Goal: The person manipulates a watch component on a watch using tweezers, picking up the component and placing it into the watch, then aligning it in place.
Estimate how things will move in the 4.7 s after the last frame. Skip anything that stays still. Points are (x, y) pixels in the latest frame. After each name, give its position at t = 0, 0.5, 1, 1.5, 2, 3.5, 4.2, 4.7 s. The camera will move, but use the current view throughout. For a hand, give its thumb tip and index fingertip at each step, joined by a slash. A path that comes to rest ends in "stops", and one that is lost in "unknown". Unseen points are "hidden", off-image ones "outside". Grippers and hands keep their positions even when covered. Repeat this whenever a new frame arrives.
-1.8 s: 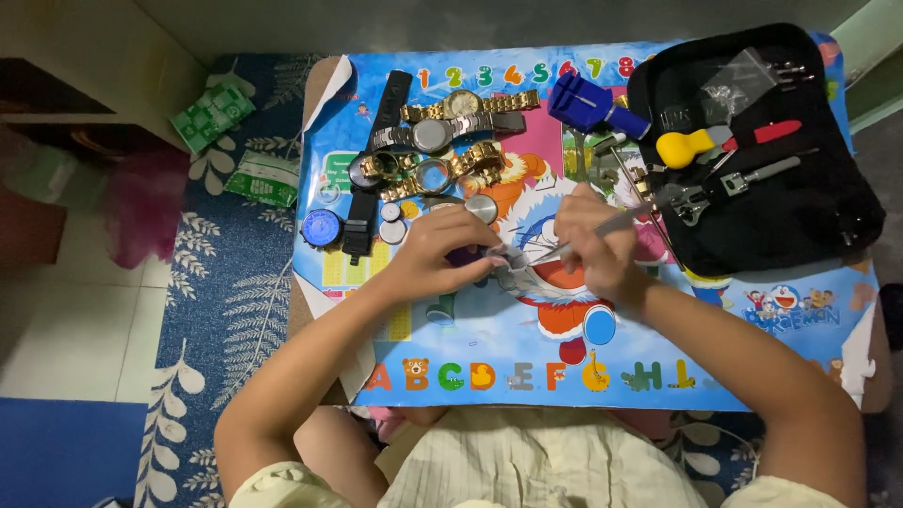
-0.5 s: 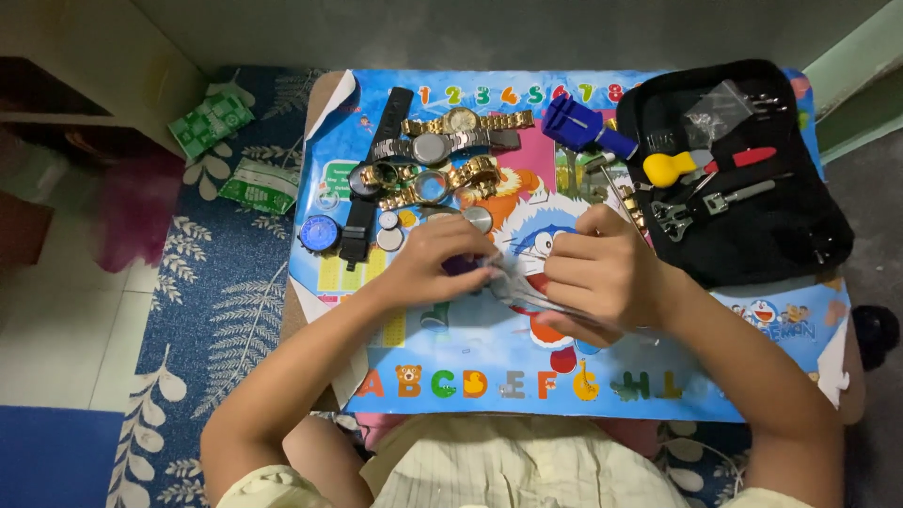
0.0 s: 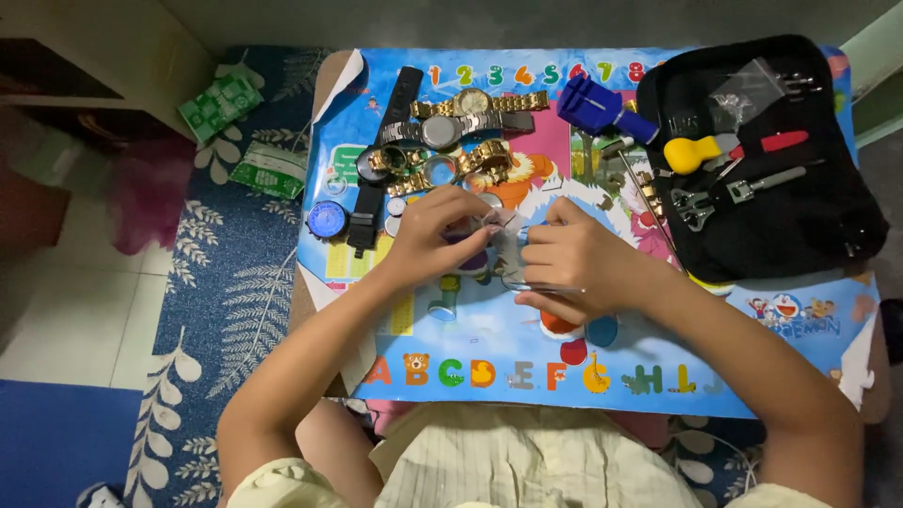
metal tweezers: (545, 288) (556, 272) (603, 234) (569, 285) (559, 277) (600, 209) (616, 218) (629, 215)
small clear plastic parts bag: (505, 243) (507, 248) (512, 254) (510, 252) (508, 252) (522, 264) (526, 252) (526, 252)
left hand: (493, 225)/(494, 216) (494, 232)/(496, 221) (505, 247)/(503, 233) (495, 236)/(497, 228) (496, 239)/(496, 229) (508, 271)/(513, 245) outside outside
right hand: (510, 289)/(545, 283) (515, 276)/(554, 279) (551, 227)/(563, 258) (522, 286)/(563, 292) (515, 279)/(547, 286) (584, 201)/(576, 254) (591, 219)/(584, 242) (597, 216)/(594, 241)

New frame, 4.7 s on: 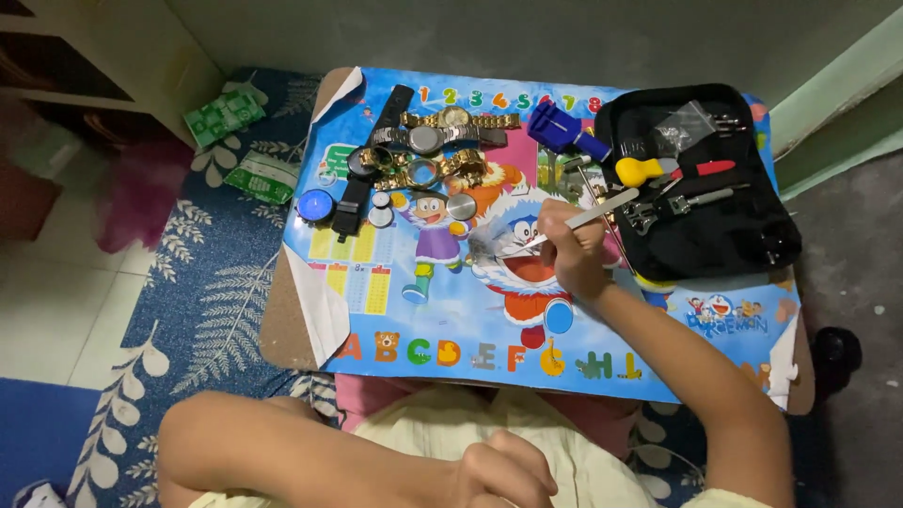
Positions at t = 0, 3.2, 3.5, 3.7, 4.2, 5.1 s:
metal tweezers: (576, 222) (527, 314) (539, 315) (567, 289) (583, 269) (558, 301)
right hand: (550, 221)/(547, 244) (492, 298)/(527, 317) (504, 295)/(532, 318) (540, 271)/(542, 289) (539, 269)/(566, 289) (524, 298)/(562, 313)

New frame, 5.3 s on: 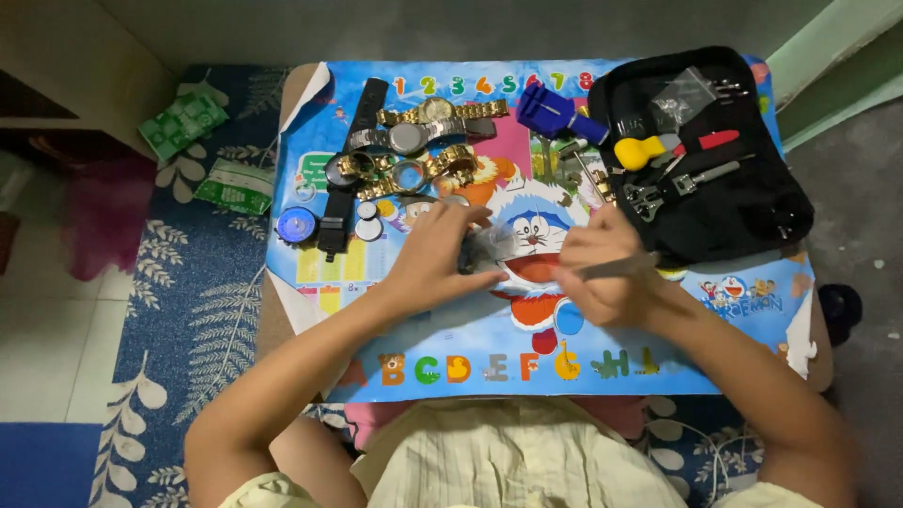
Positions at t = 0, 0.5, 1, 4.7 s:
metal tweezers: (600, 270) (596, 236) (580, 232) (594, 237)
left hand: (504, 276)/(489, 209) (502, 265)/(489, 223) (494, 250)/(479, 237) outside
right hand: (550, 258)/(586, 289) (547, 219)/(583, 255) (553, 210)/(586, 247) (549, 226)/(565, 263)

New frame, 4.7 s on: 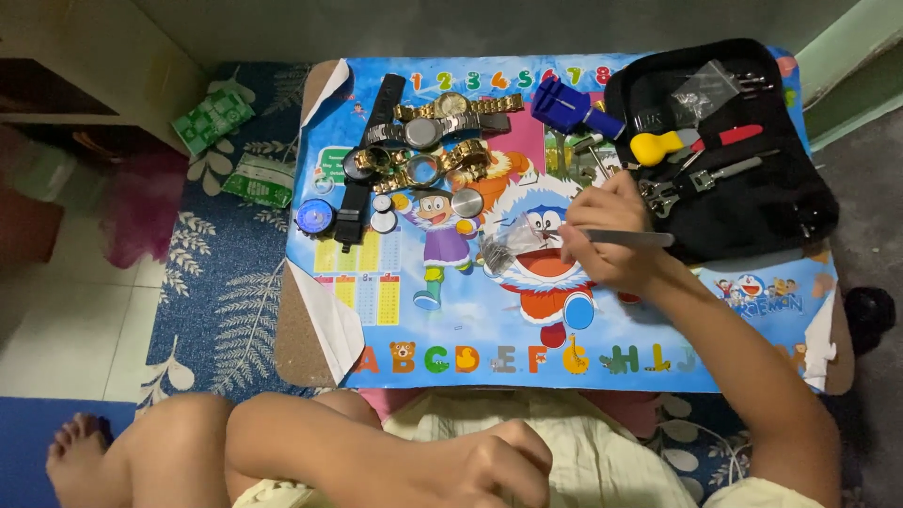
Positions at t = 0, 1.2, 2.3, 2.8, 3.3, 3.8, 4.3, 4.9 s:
metal tweezers: (607, 237) (595, 223) (605, 256) (592, 265) (604, 254) (599, 262) (600, 262) (627, 248)
small clear plastic parts bag: (509, 246) (519, 235) (526, 236) (532, 239) (535, 239) (542, 237) (531, 235) (534, 231)
left hand: outside (531, 253)/(510, 222) (528, 235)/(514, 227) (530, 240)/(518, 236) (526, 240)/(513, 237) (547, 261)/(537, 219) (525, 236)/(524, 216) (525, 236)/(515, 229)
right hand: (561, 225)/(577, 263) (559, 212)/(600, 240) (566, 224)/(580, 248) (553, 240)/(565, 258) (565, 232)/(585, 257) (554, 242)/(582, 258) (551, 251)/(581, 258) (582, 223)/(593, 253)

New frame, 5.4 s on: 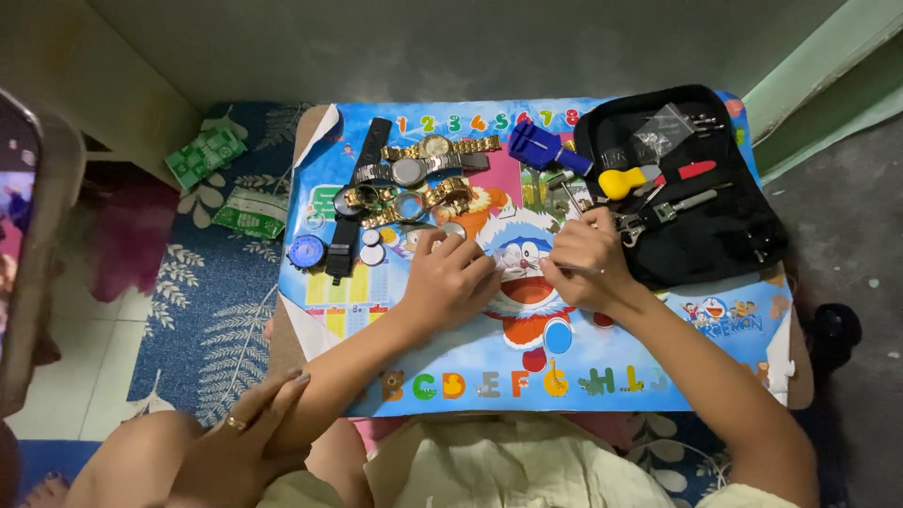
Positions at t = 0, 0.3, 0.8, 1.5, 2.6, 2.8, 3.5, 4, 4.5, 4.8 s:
metal tweezers: (571, 265) (569, 261) (570, 350) hidden (572, 268) (567, 270) (569, 283) (582, 309) (568, 340) (580, 345)
small clear plastic parts bag: (508, 261) (507, 260) (556, 418) hidden (472, 251) (468, 256) (466, 267) (500, 284) (519, 293) (522, 298)
left hand: (499, 267)/(490, 268) (499, 269)/(489, 271) (550, 412)/(534, 408) (298, 454)/(330, 396) (474, 258)/(457, 260) (483, 267)/(459, 258) (478, 261)/(456, 264) (505, 293)/(481, 293) (518, 298)/(500, 292) (513, 299)/(511, 290)
right hand: (536, 252)/(564, 273) (533, 250)/(564, 270) (537, 349)/(559, 347) (537, 463)/(548, 459) (533, 256)/(571, 280) (532, 255)/(569, 280) (535, 258)/(570, 287) (551, 277)/(572, 298) (534, 307)/(554, 320) (539, 310)/(556, 325)

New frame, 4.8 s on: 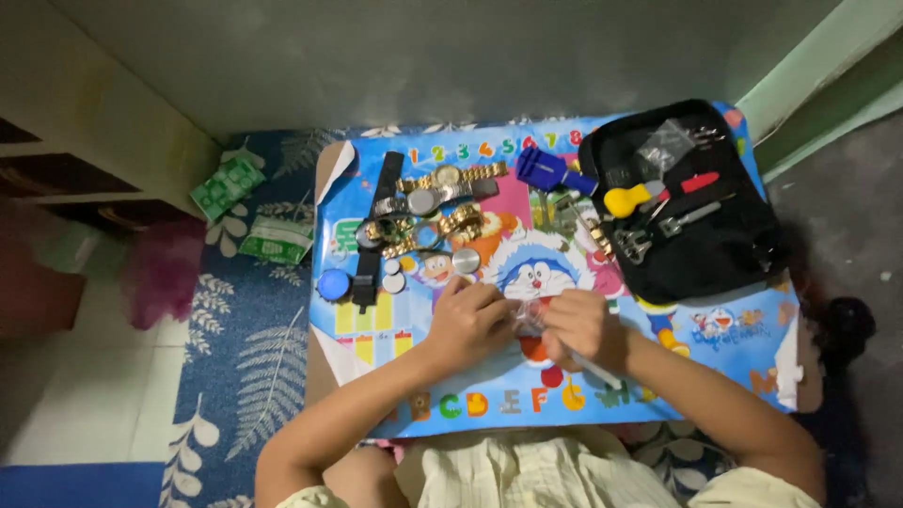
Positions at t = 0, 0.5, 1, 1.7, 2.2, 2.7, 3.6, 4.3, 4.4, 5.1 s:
metal tweezers: (581, 361) (572, 362) (556, 375) (550, 369) (599, 314) (578, 313) (567, 323) (570, 325) (570, 327) (585, 341)
small clear plastic parts bag: (525, 316) (527, 318) (532, 323) (525, 314) (504, 292) (505, 303) (499, 310) (505, 309) stops
left hand: (517, 316)/(514, 308) (525, 326)/(515, 312) (522, 322)/(519, 318) (518, 308)/(513, 312) (506, 301)/(497, 306) (502, 305)/(492, 311) (518, 312)/(502, 301) stops
right hand: (541, 330)/(559, 342) (536, 333)/(559, 342) (529, 345)/(553, 349) (531, 353)/(558, 344) (560, 294)/(589, 312) (559, 286)/(585, 306) (543, 295)/(569, 309) (546, 295)/(570, 309) (545, 297)/(569, 310) (555, 309)/(569, 319)

